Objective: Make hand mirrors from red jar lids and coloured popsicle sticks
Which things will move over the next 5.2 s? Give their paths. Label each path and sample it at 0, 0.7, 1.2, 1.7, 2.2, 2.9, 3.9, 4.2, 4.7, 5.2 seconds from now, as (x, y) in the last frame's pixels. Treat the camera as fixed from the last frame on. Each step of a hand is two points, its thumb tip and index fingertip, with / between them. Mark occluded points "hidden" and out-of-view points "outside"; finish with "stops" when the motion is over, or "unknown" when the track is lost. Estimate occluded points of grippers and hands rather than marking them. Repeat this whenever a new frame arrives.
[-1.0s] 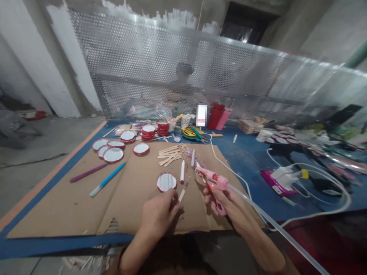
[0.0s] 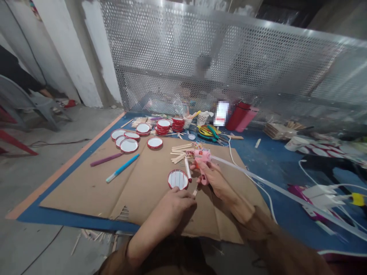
pink hot glue gun: (202, 159) (227, 194) (226, 200) (224, 202) (223, 201) (222, 200) (223, 203) (223, 203) (224, 204) (227, 208)
wooden popsicle stick with patterned end: (196, 189) (193, 180) (194, 183) (195, 189) stops
left hand: (191, 203)/(197, 208) (194, 200)/(194, 202) (193, 201)/(194, 203) (193, 204)/(190, 205) (194, 206)/(193, 207) (194, 206)/(194, 207) (197, 207)/(194, 211) (195, 208)/(193, 212) (197, 211)/(196, 208) (195, 208)/(194, 208)
right hand: (196, 160)/(192, 161) (217, 197)/(212, 203) (219, 204)/(215, 213) (215, 209)/(210, 212) (211, 207)/(213, 216) (214, 207)/(207, 199) (215, 208)/(208, 203) (215, 208)/(209, 203) (215, 209)/(211, 210) (221, 217)/(219, 222)

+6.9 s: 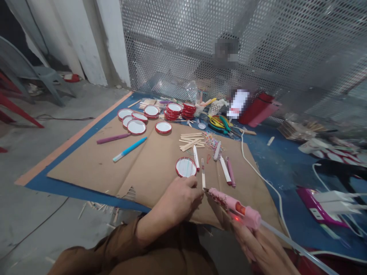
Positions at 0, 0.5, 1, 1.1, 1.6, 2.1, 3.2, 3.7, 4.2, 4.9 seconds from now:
pink hot glue gun: (240, 211) (241, 214) (239, 208) (239, 207) (233, 194) (242, 204) hidden (267, 151) stops
left hand: (201, 196)/(196, 199) (201, 195)/(196, 199) (202, 196)/(196, 199) (201, 196)/(196, 199) (201, 197)/(197, 199) (200, 196)/(195, 199) (194, 194)/(194, 202) (195, 194)/(195, 200) (193, 186)/(196, 189) (182, 170)/(184, 178)

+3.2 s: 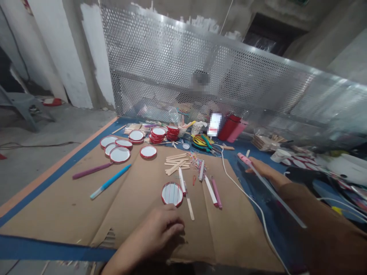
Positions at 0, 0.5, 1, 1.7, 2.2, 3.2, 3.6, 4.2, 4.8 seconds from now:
left hand: (181, 225)/(181, 234) (182, 225)/(183, 232) (180, 215)/(183, 217) (167, 200)/(170, 207) (179, 216)/(173, 231) (189, 220)/(184, 229) (191, 226)/(186, 231) stops

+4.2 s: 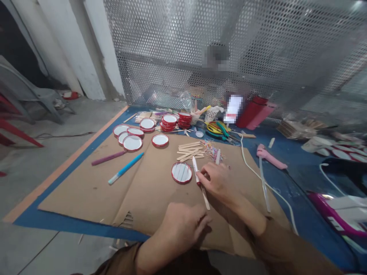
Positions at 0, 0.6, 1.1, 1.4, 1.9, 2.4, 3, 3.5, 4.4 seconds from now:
wooden popsicle stick with patterned end: (205, 196) (205, 196) (205, 196) (204, 193) (203, 190) (202, 185) (202, 183) stops
red jar lid with mirror: (182, 173) (182, 173) (182, 173) (172, 174) (210, 191) (210, 206) (209, 202) stops
white marker with red end: (196, 170) (189, 172) stops
left hand: (207, 218)/(200, 221) (205, 217)/(199, 220) (206, 215)/(199, 219) (206, 215)/(198, 223) (203, 211)/(201, 203) (211, 222)/(206, 198) (211, 220)/(205, 194) (205, 216)/(202, 195) (201, 218)/(196, 199)
right hand: (198, 171)/(203, 177) (201, 162)/(202, 173) (211, 170)/(211, 172) (170, 181)/(177, 164) (212, 200)/(215, 172) (214, 221)/(214, 185) (210, 216)/(213, 183) (210, 213)/(213, 183) (205, 214)/(204, 183)

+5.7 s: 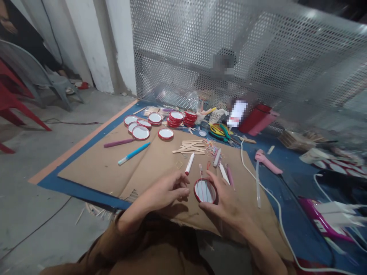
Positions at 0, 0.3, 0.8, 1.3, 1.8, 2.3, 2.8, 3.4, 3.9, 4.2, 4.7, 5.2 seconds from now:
wooden popsicle stick with patterned end: (201, 172) (194, 168) (202, 172) stops
red jar lid with mirror: (205, 192) (196, 190) (199, 191) stops
yellow rubber band: (179, 165) (179, 165) (179, 165) (179, 165) (182, 163) (212, 141) hidden hidden hidden hidden hidden hidden
left hand: (191, 191)/(189, 186) (182, 173)/(182, 176) (176, 179)/(178, 185) (176, 179)/(183, 177) (167, 162)/(172, 163) (170, 166)/(171, 167) (181, 186)/(183, 189) (177, 189)/(182, 188) (180, 190)/(181, 189) (183, 189)/(182, 190) stops
right hand: (203, 201)/(203, 172) (195, 198)/(203, 166) (209, 185)/(206, 174) (211, 159)/(211, 165) (182, 165)/(182, 162) (217, 144)/(214, 147) (211, 138)/(214, 137) (225, 132)/(224, 134) (209, 141)/(205, 140) (211, 149)/(207, 150) (212, 150)/(208, 151) (207, 159)/(207, 163)

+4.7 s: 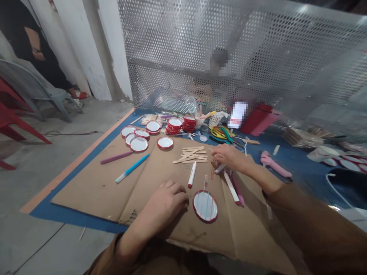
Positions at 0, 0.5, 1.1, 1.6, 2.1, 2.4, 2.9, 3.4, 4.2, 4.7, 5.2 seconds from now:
pink hot glue gun: (274, 164) (274, 164) (274, 164) (274, 164) (274, 164) (274, 164) (274, 164) (274, 164) (277, 167) (266, 160) (327, 167)
thin short wooden stick: hidden hidden hidden hidden hidden (186, 201) (190, 198) (187, 193) stops
left hand: (186, 203)/(186, 205) (188, 204)/(187, 204) (188, 204)/(186, 205) (189, 202)/(185, 201) (181, 192)/(182, 187) (187, 202)/(182, 205) (187, 198)/(182, 207) (186, 193)/(181, 203) (191, 194)/(182, 202) (189, 191)/(181, 201) (189, 195)/(184, 202)
right hand: (215, 157)/(210, 158) (210, 168)/(211, 172) (204, 153)/(202, 157) (193, 133)/(195, 130) (193, 148)/(192, 150) (192, 202)/(189, 209) (219, 193)/(213, 196) (219, 182)/(214, 184) (294, 183)/(293, 180) (265, 162)/(268, 159) (322, 160)/(315, 165)

